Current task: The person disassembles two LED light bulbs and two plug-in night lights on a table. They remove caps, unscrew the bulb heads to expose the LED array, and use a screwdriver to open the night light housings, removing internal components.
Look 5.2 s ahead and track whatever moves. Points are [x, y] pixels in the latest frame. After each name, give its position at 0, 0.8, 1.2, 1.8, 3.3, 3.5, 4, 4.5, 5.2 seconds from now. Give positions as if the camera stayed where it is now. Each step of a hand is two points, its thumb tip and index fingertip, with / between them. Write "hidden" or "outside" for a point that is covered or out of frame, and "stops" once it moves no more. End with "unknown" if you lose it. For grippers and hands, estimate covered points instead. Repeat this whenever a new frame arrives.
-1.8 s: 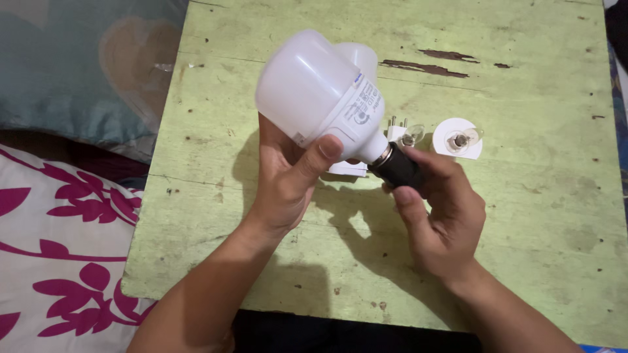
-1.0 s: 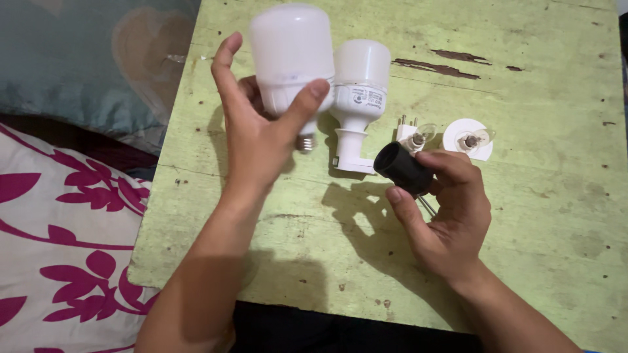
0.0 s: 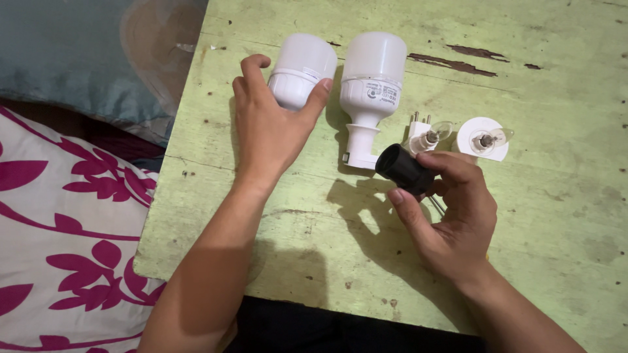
black lamp socket body: [400, 167] [398, 167] [398, 167] [398, 168] [397, 180] [395, 184] [394, 180] [393, 178] [387, 180]
left hand: [324, 89]/[262, 60] [323, 82]/[258, 55] [323, 81]/[257, 54] [323, 80]/[260, 53] [416, 181]/[406, 159] [402, 173]/[386, 171] [386, 159]/[390, 161] [390, 155]/[389, 159] [406, 178]/[389, 158]
right hand: [397, 193]/[425, 158] [396, 192]/[423, 157] [396, 192]/[423, 158] [395, 192]/[423, 157] [411, 202]/[418, 159] [397, 209]/[412, 165] [394, 220]/[445, 151] [401, 201]/[426, 161] [409, 205]/[413, 164]

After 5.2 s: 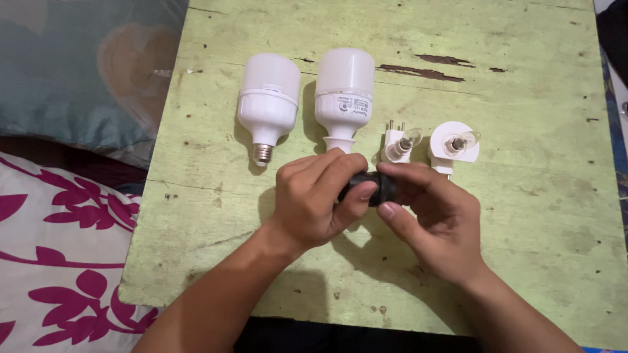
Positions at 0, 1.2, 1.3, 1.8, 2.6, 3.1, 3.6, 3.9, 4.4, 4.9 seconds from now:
black lamp socket body: [361, 186] [368, 184] [370, 184] [382, 183] [356, 170] [369, 164] [375, 178] [342, 129] [244, 192] [244, 180]
black socket cap: [386, 188] [391, 189] [393, 187] [405, 186] [403, 191] [409, 181] [406, 177] [395, 186] [315, 212] [281, 186]
left hand: [376, 184]/[360, 165] [381, 182]/[366, 162] [383, 188]/[369, 162] [390, 191]/[382, 157] [332, 140]/[370, 158] [388, 184]/[367, 141] [394, 190]/[381, 149] [345, 166]/[319, 129] [250, 207]/[230, 176] [254, 195]/[212, 145]
right hand: [385, 209]/[384, 169] [370, 195]/[391, 178] [372, 212]/[423, 164] [400, 202]/[398, 168] [390, 214]/[429, 178] [397, 202]/[433, 171] [394, 200]/[420, 164] [387, 202]/[399, 158] [320, 230]/[314, 204] [283, 203]/[280, 173]

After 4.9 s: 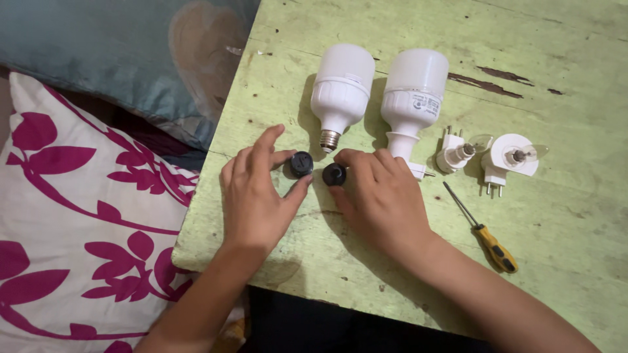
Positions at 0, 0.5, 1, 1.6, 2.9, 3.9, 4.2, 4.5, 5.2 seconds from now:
large bulb's frosted dome: [418, 73] [418, 73] [418, 73] [490, 100] [439, 131] [447, 126] [454, 130] [448, 135] [437, 141]
large bulb's white LED base: [410, 111] [410, 111] [410, 111] [469, 160] [449, 191] [449, 186] [461, 191] [458, 198] [452, 198]
white plug-in socket adapter: [403, 153] [403, 153] [428, 164] [482, 210] [476, 229] [475, 215] [485, 216] [477, 220] [475, 220]
left hand: [307, 179]/[279, 125] [289, 183]/[273, 151] [389, 172]/[374, 147] [492, 187]/[457, 121] [469, 187]/[443, 117] [489, 198]/[461, 124] [496, 212]/[461, 120] [479, 189]/[447, 116] [451, 179]/[431, 83]
right hand: [335, 192]/[341, 161] [394, 185]/[408, 153] [427, 190]/[434, 166] [472, 220]/[503, 207] [457, 251]/[470, 200] [452, 226]/[464, 196] [458, 225]/[475, 194] [452, 231]/[463, 202] [451, 235]/[465, 203]

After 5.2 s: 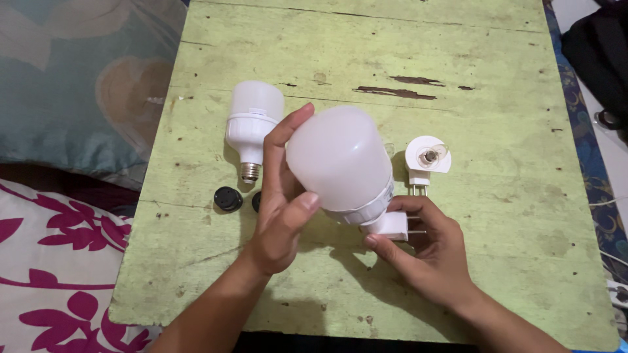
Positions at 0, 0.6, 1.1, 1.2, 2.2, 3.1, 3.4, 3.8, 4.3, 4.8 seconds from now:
large bulb's frosted dome: [339, 158] [341, 135] [336, 133] [338, 133] [339, 139] [336, 134] [339, 138] [329, 144] [328, 142] [321, 138]
large bulb's white LED base: [367, 208] [364, 186] [363, 181] [363, 181] [369, 189] [369, 180] [372, 187] [369, 189] [368, 188] [363, 181]
white plug-in socket adapter: [387, 226] [387, 221] [390, 216] [390, 216] [394, 218] [398, 210] [401, 212] [398, 219] [400, 224] [396, 216]
left hand: [323, 198]/[301, 111] [331, 184]/[294, 113] [333, 176]/[299, 110] [326, 174]/[297, 110] [350, 198]/[296, 113] [364, 202]/[285, 118] [363, 209]/[286, 125] [367, 213]/[276, 141] [361, 211]/[273, 132] [354, 207]/[272, 131]
right hand: [374, 242]/[384, 209] [381, 239]/[388, 200] [392, 233]/[393, 197] [392, 234]/[393, 198] [384, 237]/[397, 203] [379, 221]/[402, 191] [380, 221]/[405, 192] [373, 219]/[406, 198] [431, 209]/[387, 193] [373, 224]/[414, 200]

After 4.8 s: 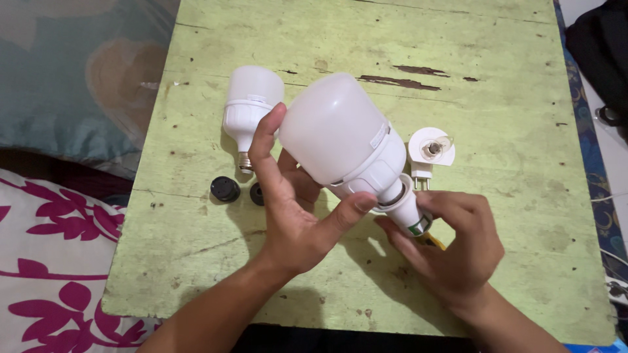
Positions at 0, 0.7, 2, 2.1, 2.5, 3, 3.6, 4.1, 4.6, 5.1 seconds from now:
large bulb's frosted dome: [333, 126] [339, 131] [341, 148] [337, 145] [273, 102] [239, 93] [254, 95] [349, 137] [353, 158] [335, 150]
large bulb's white LED base: [376, 174] [381, 184] [394, 199] [389, 194] [332, 145] [311, 130] [319, 133] [393, 185] [414, 194] [425, 216]
white plug-in socket adapter: [405, 210] [396, 217] [411, 228] [406, 222] [405, 216] [353, 216] [332, 179] hidden hidden hidden
left hand: [366, 201]/[280, 118] [365, 208]/[278, 106] [376, 226]/[277, 145] [371, 219]/[267, 140] [316, 174]/[205, 109] [303, 165]/[173, 119] [313, 162]/[189, 109] [379, 216]/[290, 122] [372, 226]/[285, 129] [345, 209]/[283, 130]
right hand: [380, 217]/[426, 194] [411, 214]/[388, 197] [427, 221]/[386, 188] [411, 233]/[392, 192] [390, 230]/[412, 193] [361, 231]/[358, 193] [341, 191]/[334, 146] [388, 221]/[395, 168] [401, 211]/[407, 171] [397, 226]/[405, 180]

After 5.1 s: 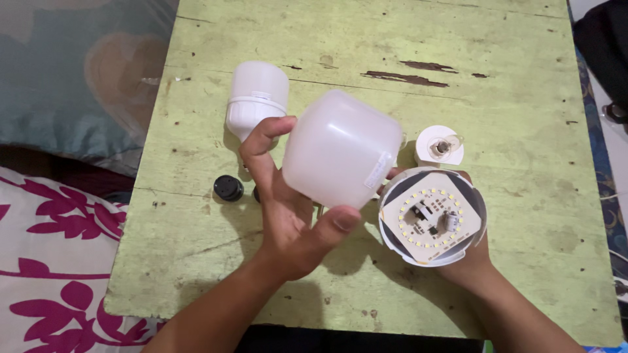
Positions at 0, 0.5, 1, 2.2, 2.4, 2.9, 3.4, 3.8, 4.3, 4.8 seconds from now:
large bulb's frosted dome: [341, 150] [348, 138] [367, 150] [373, 149] [366, 156] [362, 159] [353, 162] [357, 168] [361, 181] [366, 199]
large bulb's white LED base: [431, 217] [419, 176] [420, 181] [420, 183] [417, 185] [417, 184] [413, 187] [417, 187] [424, 187] [428, 198]
left hand: [351, 212]/[288, 128] [357, 192]/[313, 91] [381, 208]/[338, 105] [378, 206]/[341, 112] [371, 200]/[330, 119] [370, 202]/[327, 116] [368, 204]/[336, 115] [382, 212]/[344, 122] [385, 236]/[368, 130] [398, 255]/[386, 165]
right hand: [402, 227]/[410, 180] [422, 209]/[431, 175] [415, 205]/[436, 168] [428, 205]/[425, 179] [429, 208]/[422, 181] [433, 210]/[425, 184] [436, 210]/[424, 189] [437, 208]/[425, 191] [444, 207]/[444, 166] [428, 243]/[452, 168]

